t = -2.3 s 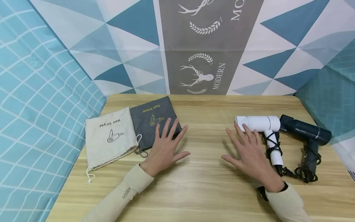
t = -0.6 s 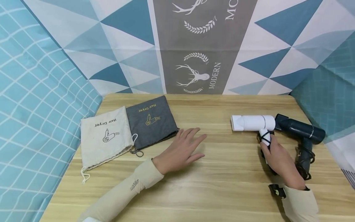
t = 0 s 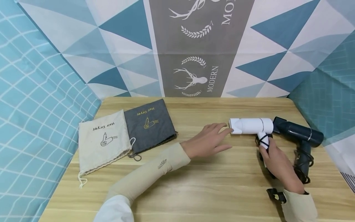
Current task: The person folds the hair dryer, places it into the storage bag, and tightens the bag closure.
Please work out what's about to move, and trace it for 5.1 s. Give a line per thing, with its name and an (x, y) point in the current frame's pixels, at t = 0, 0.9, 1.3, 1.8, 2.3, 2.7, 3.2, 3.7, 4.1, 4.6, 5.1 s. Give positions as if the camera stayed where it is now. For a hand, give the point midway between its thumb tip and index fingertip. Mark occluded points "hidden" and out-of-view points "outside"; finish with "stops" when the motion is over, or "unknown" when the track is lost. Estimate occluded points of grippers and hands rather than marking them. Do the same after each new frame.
white hair dryer: (259, 127) (260, 126) (261, 126) (262, 126) (260, 125) (258, 127) (248, 130) (239, 133) (232, 137) (218, 141) (202, 147)
left hand: (230, 138) (244, 123) (256, 119) (256, 127) (254, 125) (252, 126) (243, 124) (236, 128) (230, 132) (217, 135) (203, 138)
right hand: (263, 141) (265, 141) (264, 141) (264, 142) (268, 140) (266, 141) (259, 140) (252, 143) (245, 146) (233, 150) (221, 155)

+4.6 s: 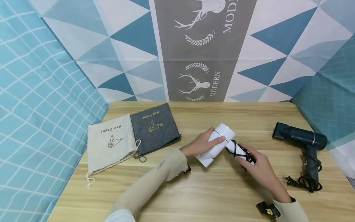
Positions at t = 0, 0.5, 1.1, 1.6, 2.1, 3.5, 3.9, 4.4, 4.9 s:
white hair dryer: (220, 142) (206, 146) (188, 142) (189, 142) (192, 142) (196, 149) (190, 155) (194, 162) (197, 165)
left hand: (220, 137) (205, 139) (187, 134) (188, 135) (191, 134) (193, 138) (191, 135) (196, 141) (195, 146)
right hand: (235, 151) (224, 156) (217, 166) (213, 168) (216, 170) (219, 169) (214, 170) (216, 170) (218, 173)

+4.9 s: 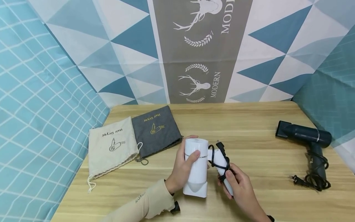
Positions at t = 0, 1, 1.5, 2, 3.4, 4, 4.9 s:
white hair dryer: (199, 165) (202, 167) (209, 166) (203, 152) (205, 153) (200, 158) (182, 161)
dark gray drawstring bag: (156, 130) (156, 130) (156, 130) (156, 130) (157, 129) (158, 125) (164, 128)
left hand: (196, 145) (197, 148) (201, 144) (195, 135) (154, 147) (155, 128) (163, 134)
right hand: (220, 172) (222, 173) (226, 167) (216, 166) (218, 165) (214, 168) (200, 155)

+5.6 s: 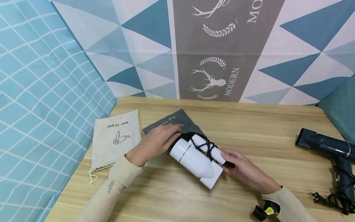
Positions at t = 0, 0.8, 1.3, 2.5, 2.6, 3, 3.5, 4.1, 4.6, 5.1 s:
white hair dryer: (195, 158) (195, 153) (193, 156) (195, 154) (195, 155) (190, 164) (189, 168) (198, 155) hidden hidden
dark gray drawstring bag: (176, 125) (174, 125) (174, 127) (177, 128) (177, 129) (177, 131) (180, 134) (185, 132) (184, 137) (191, 135)
left hand: (177, 136) (162, 148) (168, 144) (184, 145) (185, 145) (190, 142) (197, 147) (194, 148) (196, 153) (197, 153)
right hand: (215, 156) (215, 154) (210, 158) (210, 151) (208, 153) (203, 163) (200, 165) (196, 156) (194, 155) (201, 148)

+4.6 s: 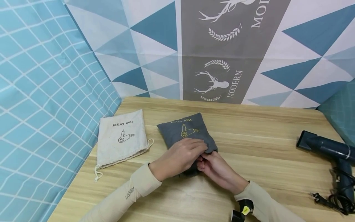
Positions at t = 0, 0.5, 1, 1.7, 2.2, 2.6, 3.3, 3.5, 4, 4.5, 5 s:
dark gray drawstring bag: (188, 136) (195, 134) (195, 133) (195, 135) (197, 136) stops
left hand: (201, 151) (201, 151) (198, 155) (193, 153) (194, 155) (166, 158) (173, 160) (171, 160) (160, 159) (157, 159) (153, 159)
right hand: (198, 154) (205, 147) (204, 150) (199, 164) (217, 163) (223, 155) (219, 166) (222, 171) (227, 169) (235, 171) (248, 167)

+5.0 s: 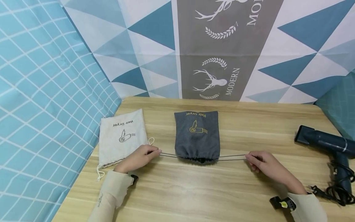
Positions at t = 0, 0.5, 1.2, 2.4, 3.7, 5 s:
black hair dryer: (333, 144) (333, 144) (333, 144) (333, 144) (331, 141) (305, 137)
left hand: (153, 157) (146, 158) (151, 161) (184, 144) (307, 131) (302, 138)
right hand: (247, 163) (258, 161) (262, 161) (351, 157) (340, 163) (319, 157)

